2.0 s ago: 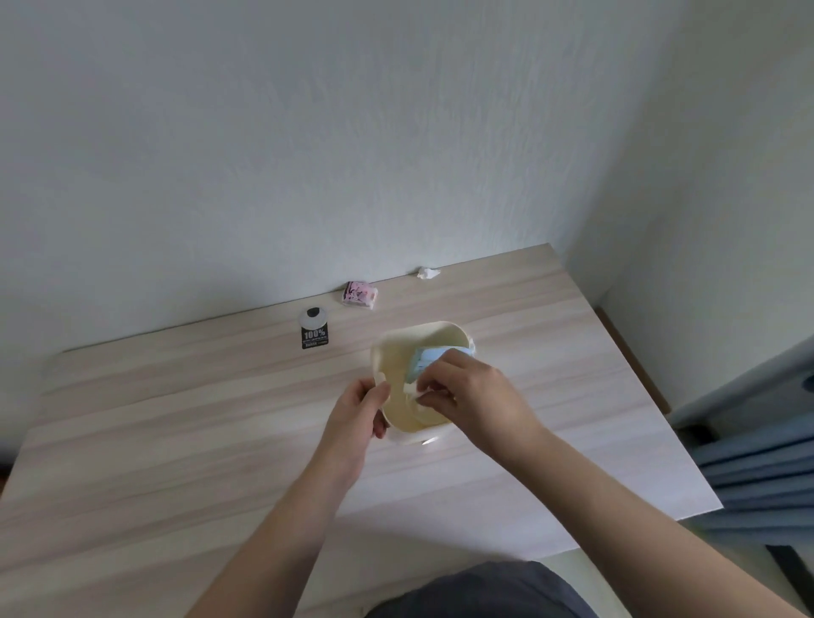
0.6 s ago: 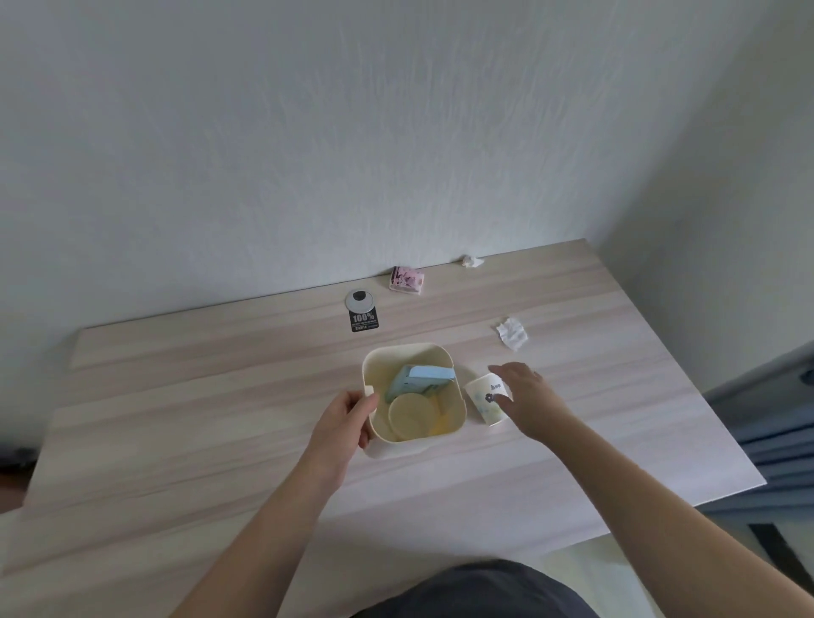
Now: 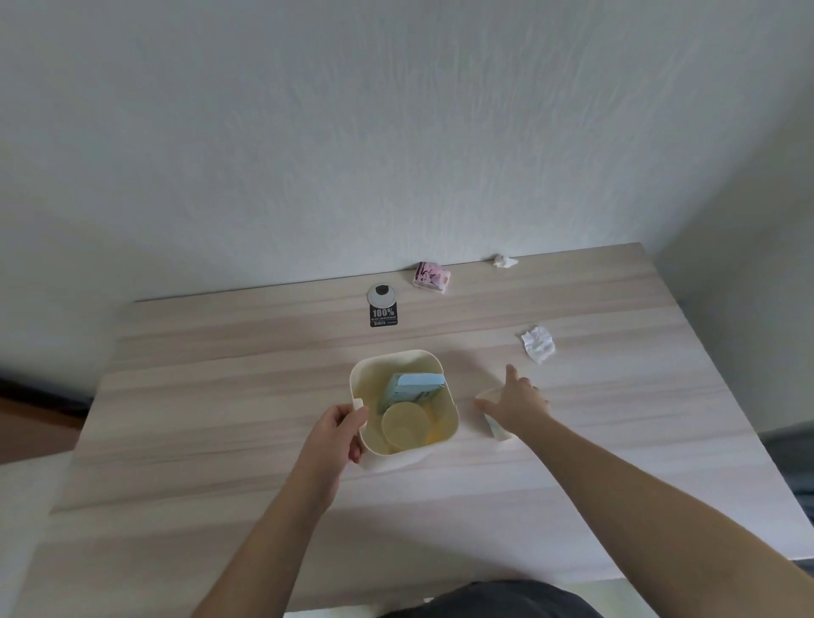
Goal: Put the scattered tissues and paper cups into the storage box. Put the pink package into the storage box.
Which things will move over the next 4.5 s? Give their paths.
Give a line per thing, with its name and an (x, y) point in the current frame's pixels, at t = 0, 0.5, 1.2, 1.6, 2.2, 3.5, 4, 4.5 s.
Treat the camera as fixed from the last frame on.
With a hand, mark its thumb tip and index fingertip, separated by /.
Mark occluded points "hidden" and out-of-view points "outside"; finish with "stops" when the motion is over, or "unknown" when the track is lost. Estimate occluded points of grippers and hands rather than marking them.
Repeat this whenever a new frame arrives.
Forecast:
cream plastic storage box: (403, 408) (429, 403) (459, 420) (455, 418) (456, 418) (491, 346) (486, 330) (465, 316)
white paper cup: (404, 426) (428, 421) (454, 442) (446, 448) hidden hidden hidden hidden
white paper cup: (497, 413) (517, 386) (484, 419) (468, 421) (453, 443) (497, 360) (494, 344) (473, 327)
flat crumpled white tissue: (538, 343) (538, 343) (538, 343) (538, 343) (538, 343) (538, 343) (529, 344) (519, 285)
left hand: (361, 413)/(365, 420) (390, 405)/(390, 413) (427, 411)/(425, 420) (424, 415)/(422, 424) (417, 416)/(416, 423) (450, 352)/(452, 359) (454, 338)/(450, 349) (436, 322)/(434, 337)
right hand: (474, 399)/(509, 368) (503, 397)/(530, 347) (469, 443)/(476, 380) (458, 451)/(462, 379) (463, 434)/(447, 416) (555, 341)/(547, 312) (536, 347)/(530, 327) (520, 281)/(517, 282)

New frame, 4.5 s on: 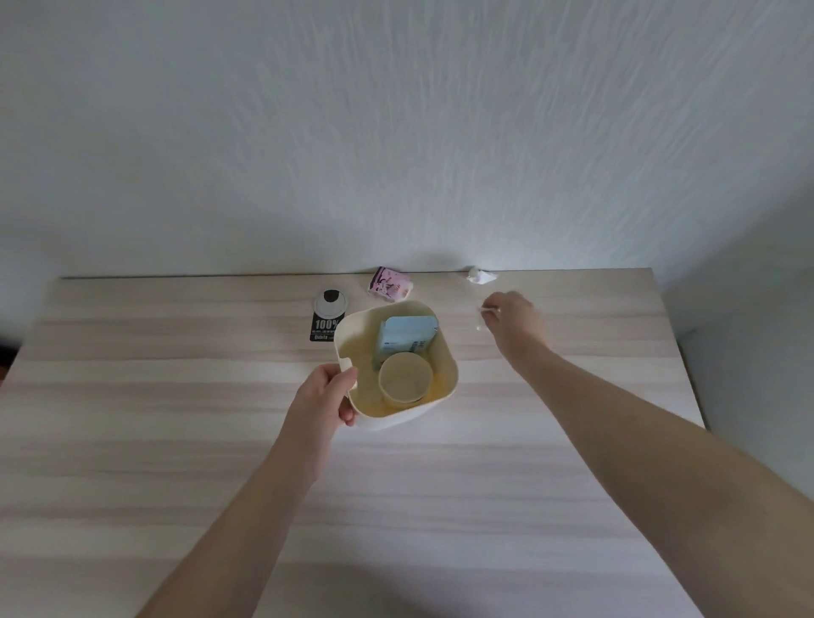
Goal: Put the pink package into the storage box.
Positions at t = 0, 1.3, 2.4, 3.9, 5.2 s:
cream plastic storage box: (396, 363) (414, 381) (346, 416) (267, 369) (244, 411)
white paper cup: (404, 378) (418, 396) (346, 444) (271, 382) (247, 429)
small white tissue wad: (480, 275) (500, 326) hidden hidden hidden
pink package: (390, 284) (390, 284) (390, 284) (390, 284) (406, 376)
left hand: (352, 372)/(355, 383) (367, 388)/(369, 393) (306, 425)/(307, 430) (217, 376)/(232, 386) (187, 423)/(206, 429)
right hand: (488, 310)/(486, 308) (493, 328)/(490, 324) (340, 437)/(317, 391) (375, 325)/(383, 292) (371, 377)/(405, 371)

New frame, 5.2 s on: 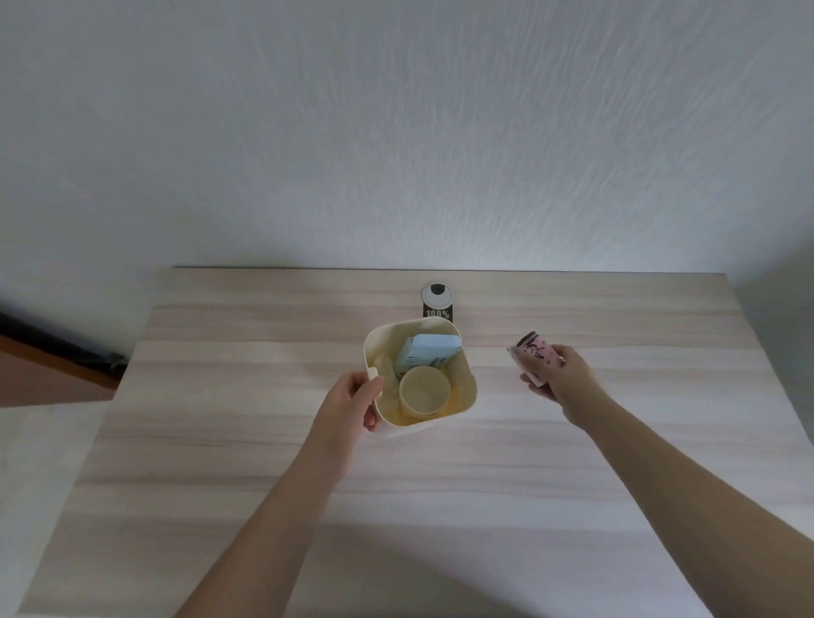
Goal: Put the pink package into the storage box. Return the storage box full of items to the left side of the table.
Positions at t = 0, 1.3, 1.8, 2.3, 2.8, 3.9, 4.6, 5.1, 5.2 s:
cream plastic storage box: (420, 375) (465, 446) (587, 558) outside outside outside outside outside outside
white paper cup: (424, 391) (466, 469) (601, 586) outside outside outside outside outside outside
pink package: (535, 356) (428, 460) (526, 548) outside outside outside outside hidden hidden
left hand: (379, 381)/(378, 392) (415, 443)/(414, 447) (514, 536)/(518, 561) outside outside outside outside outside outside
right hand: (518, 352)/(535, 351) (492, 479)/(481, 461) outside/(709, 537) outside outside outside outside outside outside

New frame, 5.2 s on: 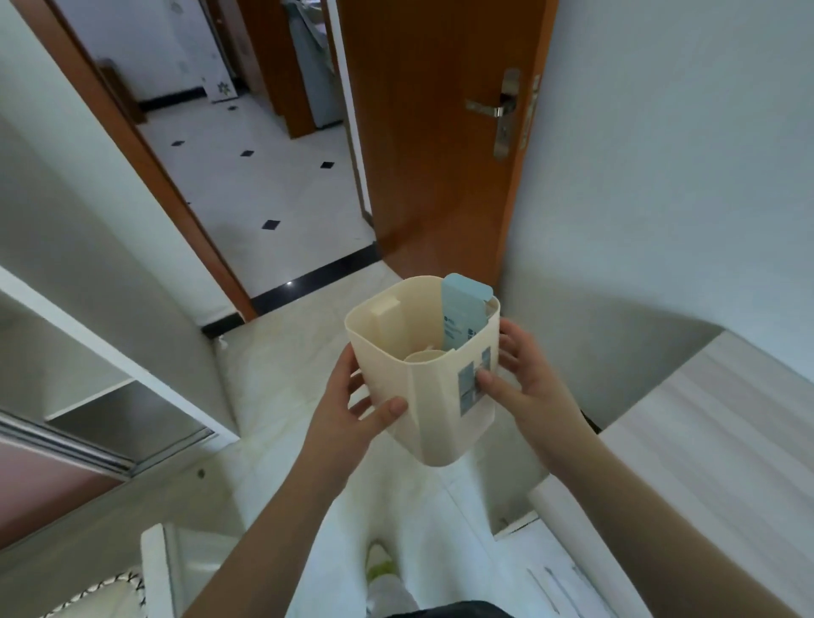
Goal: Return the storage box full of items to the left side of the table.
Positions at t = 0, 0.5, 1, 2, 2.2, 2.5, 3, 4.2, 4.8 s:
cream plastic storage box: (425, 368) (342, 282) (433, 228) (585, 191) (591, 184) (614, 192) (710, 242) outside outside
white paper cup: (427, 356) (341, 263) (437, 211) hidden hidden hidden (732, 238) outside outside
left hand: (409, 397)/(370, 336) (320, 287)/(302, 250) (413, 235)/(400, 198) (558, 180)/(570, 163) (566, 172)/(581, 158) (593, 171)/(613, 165) (698, 213)/(722, 217) (792, 336)/outside (804, 315)/(798, 335)
right hand: (472, 371)/(484, 322) (373, 279)/(391, 248) (466, 221)/(480, 200) (614, 190)/(644, 184) (618, 179)/(651, 180) (635, 202)/(674, 191) (734, 259)/(783, 256) outside outside

